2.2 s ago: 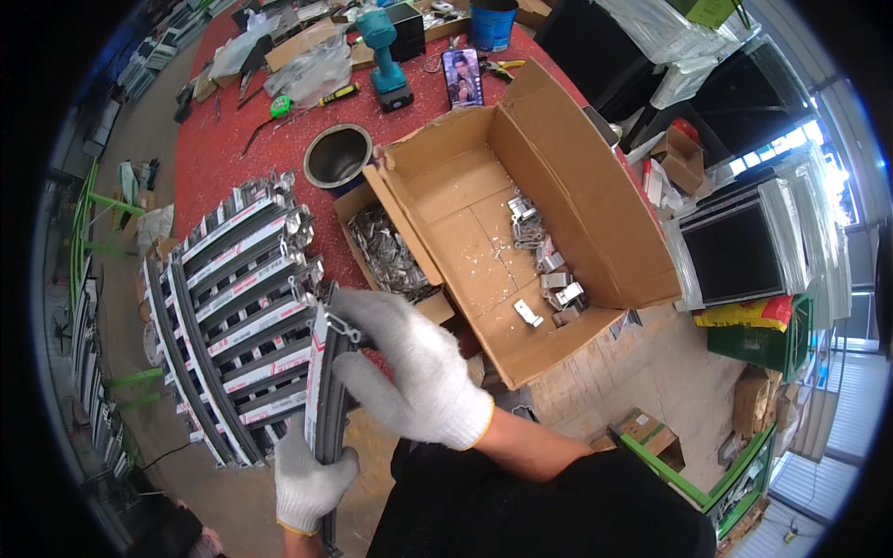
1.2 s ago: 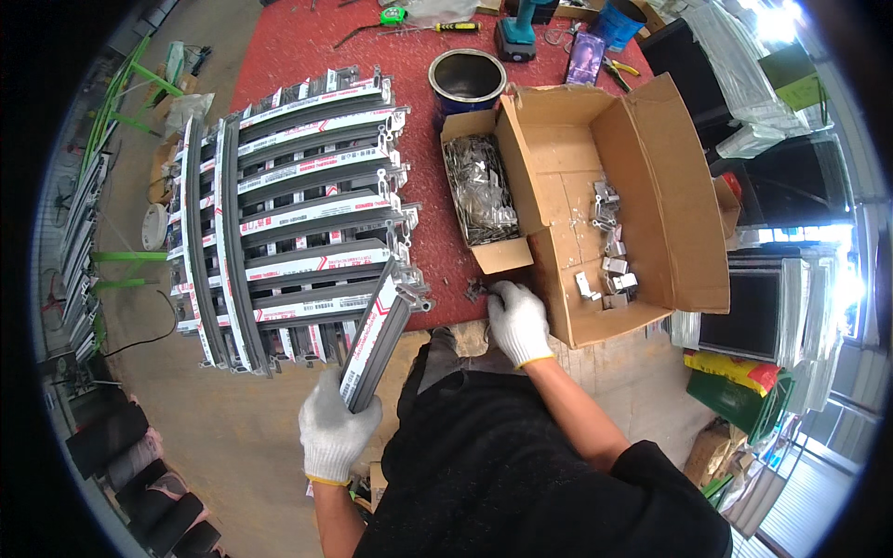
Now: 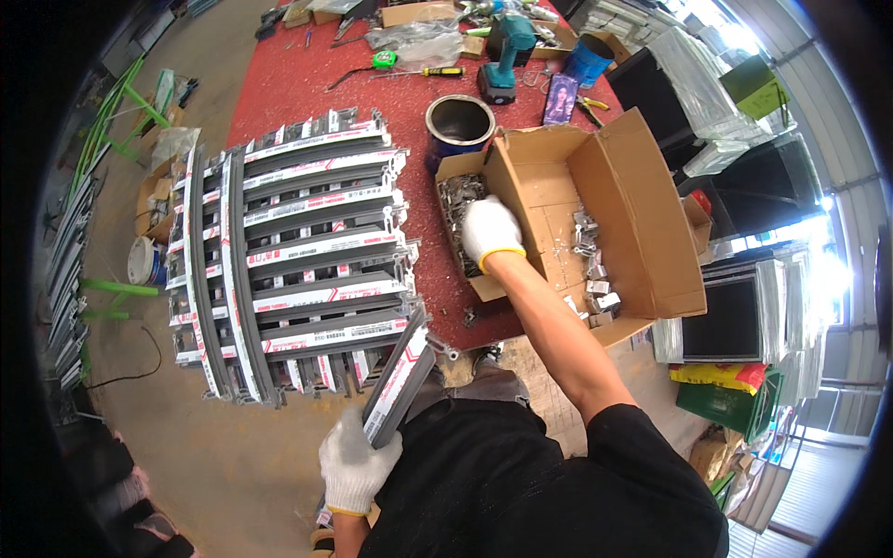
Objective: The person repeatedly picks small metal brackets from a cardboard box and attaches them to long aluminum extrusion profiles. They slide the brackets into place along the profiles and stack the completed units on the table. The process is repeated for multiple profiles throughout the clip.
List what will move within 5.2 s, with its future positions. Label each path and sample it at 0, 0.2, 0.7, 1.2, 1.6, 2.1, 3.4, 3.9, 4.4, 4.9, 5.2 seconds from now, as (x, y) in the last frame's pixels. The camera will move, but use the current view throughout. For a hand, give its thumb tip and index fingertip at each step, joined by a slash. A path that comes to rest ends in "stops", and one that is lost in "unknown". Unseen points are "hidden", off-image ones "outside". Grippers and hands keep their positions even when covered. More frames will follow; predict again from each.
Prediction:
grey aluminum profile with white label tape: (385, 416) (383, 414) (387, 397) (400, 390) (410, 388) (415, 385) (373, 405) (371, 409) (379, 412) (415, 418) (434, 412)
small flat steel angle bracket: hidden hidden (490, 260) (516, 257) (500, 265) (488, 270) hidden hidden hidden hidden hidden
left hand: (393, 434)/(367, 420) (394, 434)/(363, 415) (399, 416)/(368, 394) (414, 410)/(383, 384) (424, 409)/(386, 378) (428, 405)/(396, 386) (389, 420)/(358, 402) (387, 428)/(359, 408) (394, 430)/(365, 406) (434, 433)/(399, 414) (445, 426)/(416, 413)
right hand: (476, 216)/(479, 218) (473, 217)/(474, 221) (497, 253)/(498, 258) (523, 279)/(518, 270) (515, 270)/(510, 262) (503, 275)/(503, 266) (475, 323)/(476, 316) (472, 316)/(483, 318) (477, 326)/(475, 318) (505, 349)/(496, 336) (543, 315)/(531, 295)

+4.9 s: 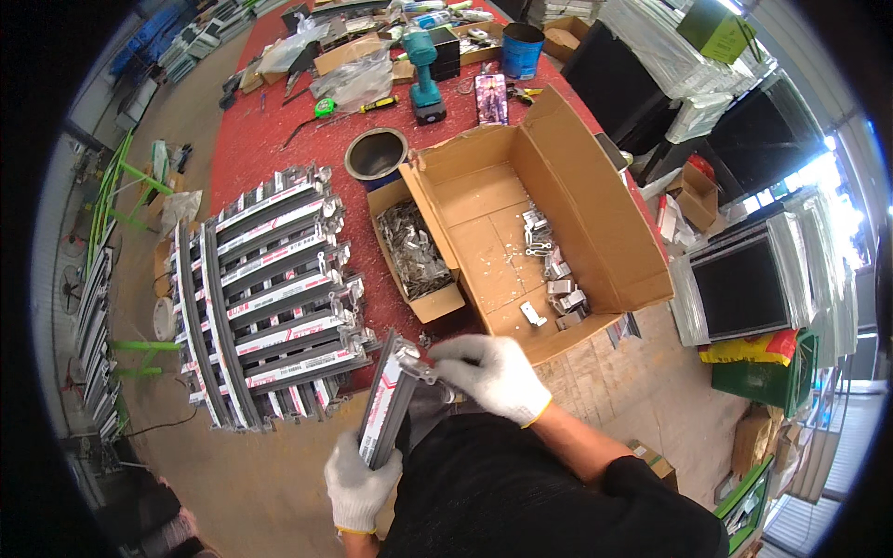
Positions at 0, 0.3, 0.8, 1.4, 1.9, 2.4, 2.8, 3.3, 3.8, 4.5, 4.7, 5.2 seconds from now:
grey aluminum profile with white label tape: (378, 438) (393, 432) (391, 424) (391, 424) (387, 422) (298, 372) (252, 340) (236, 357) (261, 367) (254, 351) (256, 342) (255, 283)
left hand: (395, 452)/(365, 434) (404, 445)/(376, 433) (398, 443)/(371, 431) (393, 445)/(370, 434) (390, 443)/(367, 427) (331, 377)/(304, 365) (232, 280)/(242, 306) (233, 355)/(252, 352) (275, 371)/(280, 369) (264, 354)/(273, 353) (258, 335)/(268, 337) (243, 263)/(255, 262)
right hand: (442, 369)/(436, 356) (462, 332)/(457, 312) (451, 323)/(449, 308) (446, 325)/(446, 312) (458, 309)/(439, 290) (414, 347)/(408, 333) (347, 427)/(345, 389) (345, 444)/(347, 418) (435, 364)/(435, 357) (437, 347)/(452, 344) (445, 352)/(451, 350) (416, 362)/(410, 363)

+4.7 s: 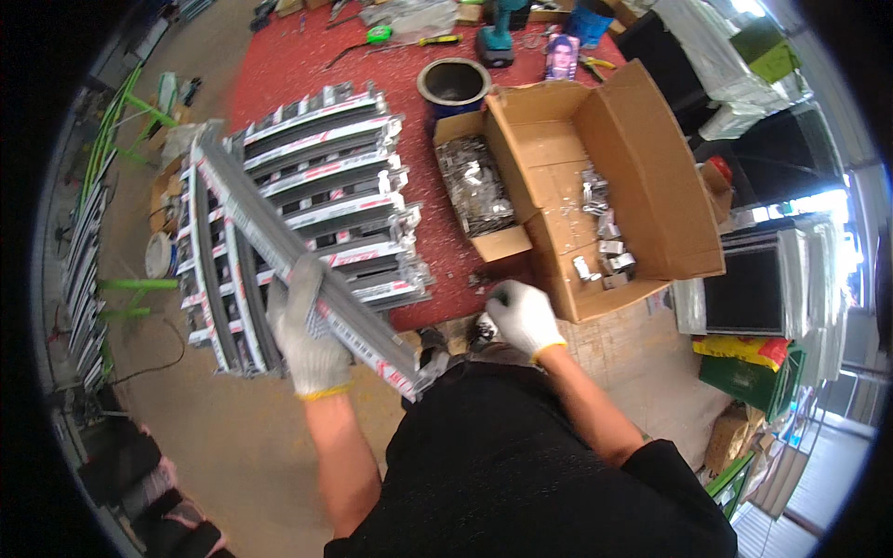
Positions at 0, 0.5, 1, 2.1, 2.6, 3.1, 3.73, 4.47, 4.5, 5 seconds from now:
grey aluminum profile with white label tape: (296, 265) (312, 191) (333, 171) (315, 166) (330, 186) (294, 230) (266, 231) (251, 240) (252, 238) (270, 233)
left hand: (304, 255)/(309, 262) (305, 163)/(312, 168) (318, 126)/(318, 136) (304, 131)/(313, 130) (339, 171)/(339, 176) (308, 228)/(277, 221) (282, 246)/(273, 249) (245, 235)/(216, 238) (239, 235)/(210, 237) (258, 225)/(223, 228)
right hand: (489, 298)/(493, 296) (502, 297)/(490, 299) (510, 271)/(495, 273) (497, 265)/(480, 250) (513, 273)/(490, 268) (503, 284)/(497, 278) (496, 288)/(495, 275) (716, 269)/(715, 260) (724, 268)/(720, 262) (650, 240)/(656, 241)

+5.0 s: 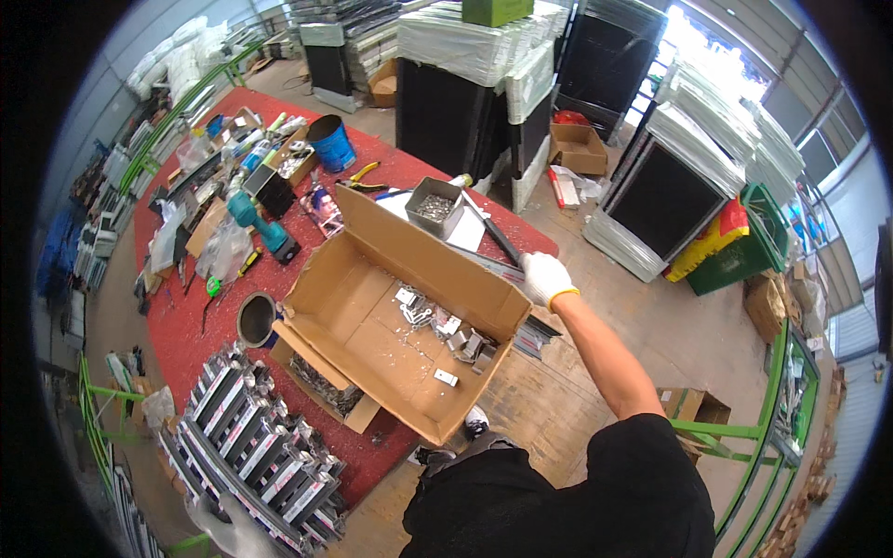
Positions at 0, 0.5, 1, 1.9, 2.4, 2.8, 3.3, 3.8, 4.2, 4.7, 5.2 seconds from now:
grey aluminum profile with white label tape: (481, 262) (490, 250) (595, 205) outside (339, 552) (350, 551) (376, 518) (390, 509) (386, 498) (373, 504) (352, 514)
chunky aluminum corner bracket: hidden hidden hidden hidden hidden (418, 282) (358, 325) (327, 405) (327, 416) (336, 424) (329, 446)
left hand: (219, 494)/(208, 499) (247, 485)/(227, 480) (302, 423)/(290, 404) outside (312, 540)/(344, 539) (316, 530)/(349, 533) (354, 500)/(378, 511) (368, 484)/(392, 492) (367, 481)/(394, 493) (390, 498)/(380, 475) (389, 506)/(364, 476)
right hand: (518, 275)/(526, 268) (568, 274)/(573, 268) (689, 316)/(691, 311) (361, 491)/(333, 476) (433, 295)/(439, 288) (420, 286)/(429, 283) (369, 317)/(369, 299) (343, 396)/(328, 383) (342, 423)/(328, 408) (348, 431)/(331, 418) (292, 467)/(290, 444)

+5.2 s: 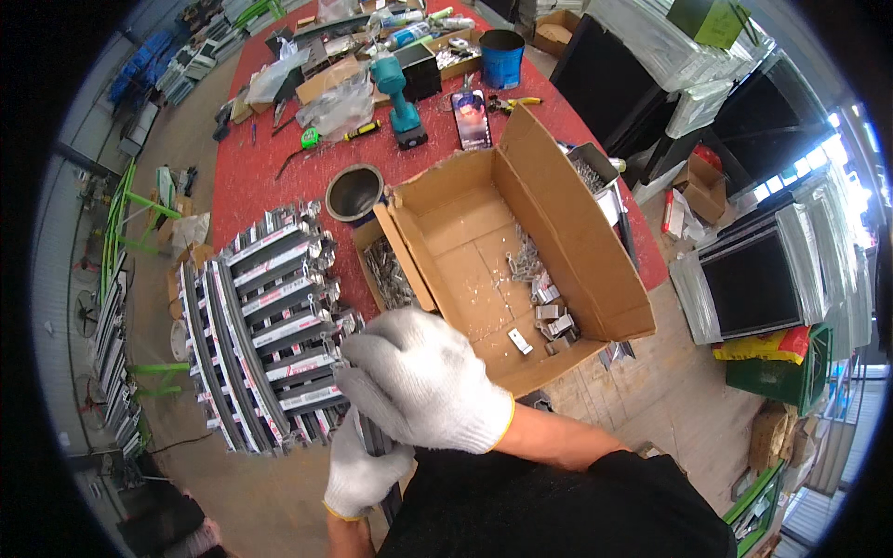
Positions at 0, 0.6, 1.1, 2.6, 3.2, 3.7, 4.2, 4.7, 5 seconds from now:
grey aluminum profile with white label tape: (378, 446) (345, 444) (330, 454) (370, 438) stops
chunky aluminum corner bracket: (375, 358) (352, 373) (342, 389) (408, 377) (417, 381) (424, 391) (426, 397) (415, 387) (419, 387)
small flat steel angle bracket: hidden hidden (417, 271) (390, 335) (396, 331) (383, 357) (383, 360) (398, 344) (389, 350)
left hand: (411, 447)/(396, 404) (364, 441)/(342, 428) (348, 456)/(331, 440) (390, 439)/(362, 418) (394, 441)/(365, 419) (399, 447)/(370, 422) (396, 443)/(368, 420) stops
right hand: (347, 381)/(356, 355) (420, 388)/(415, 364) (421, 288)/(425, 285) (398, 347)/(397, 328) (411, 344)/(406, 325) (386, 362)/(385, 363) (382, 363)/(379, 360) (418, 355)/(406, 332) (408, 359)/(402, 331)

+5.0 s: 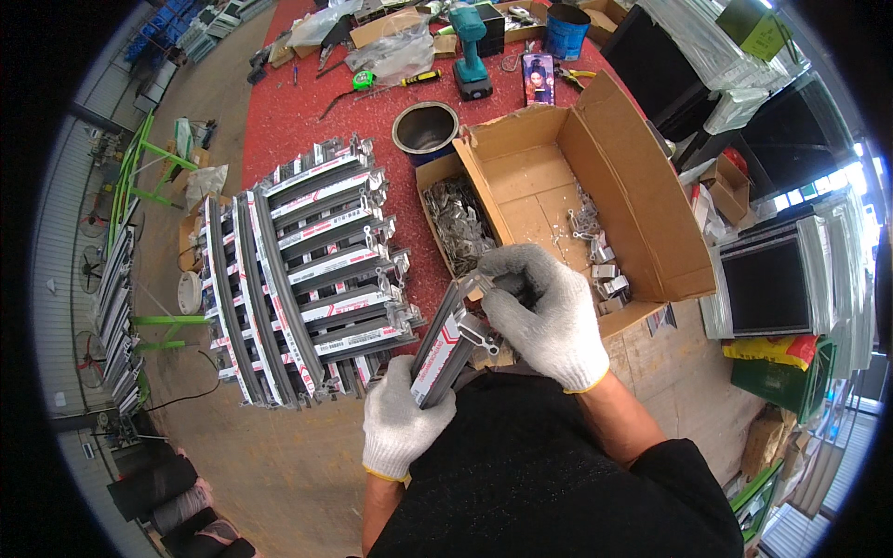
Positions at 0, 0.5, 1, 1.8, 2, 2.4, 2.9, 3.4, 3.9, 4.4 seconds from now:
grey aluminum profile with white label tape: (424, 393) (427, 390) (398, 383) (390, 404) (392, 402) (406, 398) (426, 400) (426, 400) (421, 398) (338, 451)
chunky aluminum corner bracket: (479, 333) (478, 327) (435, 307) (428, 342) (432, 340) (459, 338) (490, 345) (494, 346) (488, 341) (322, 390)
left hand: (449, 391)/(417, 367) (446, 391)/(416, 367) (422, 382)/(392, 361) (407, 406)/(383, 389) (411, 404)/(386, 382) (425, 401)/(398, 375) (438, 404)/(418, 377) (434, 405)/(419, 374) (432, 401)/(412, 377) (355, 445)/(334, 442)
right hand: (493, 292)/(488, 262) (489, 296)/(473, 271) (478, 327)/(466, 316) (475, 324)/(482, 321) (469, 327)/(475, 321) (491, 319)/(481, 311) (484, 305)/(484, 287) (479, 305)/(478, 292) (479, 281)/(457, 287) (326, 332)/(340, 325)

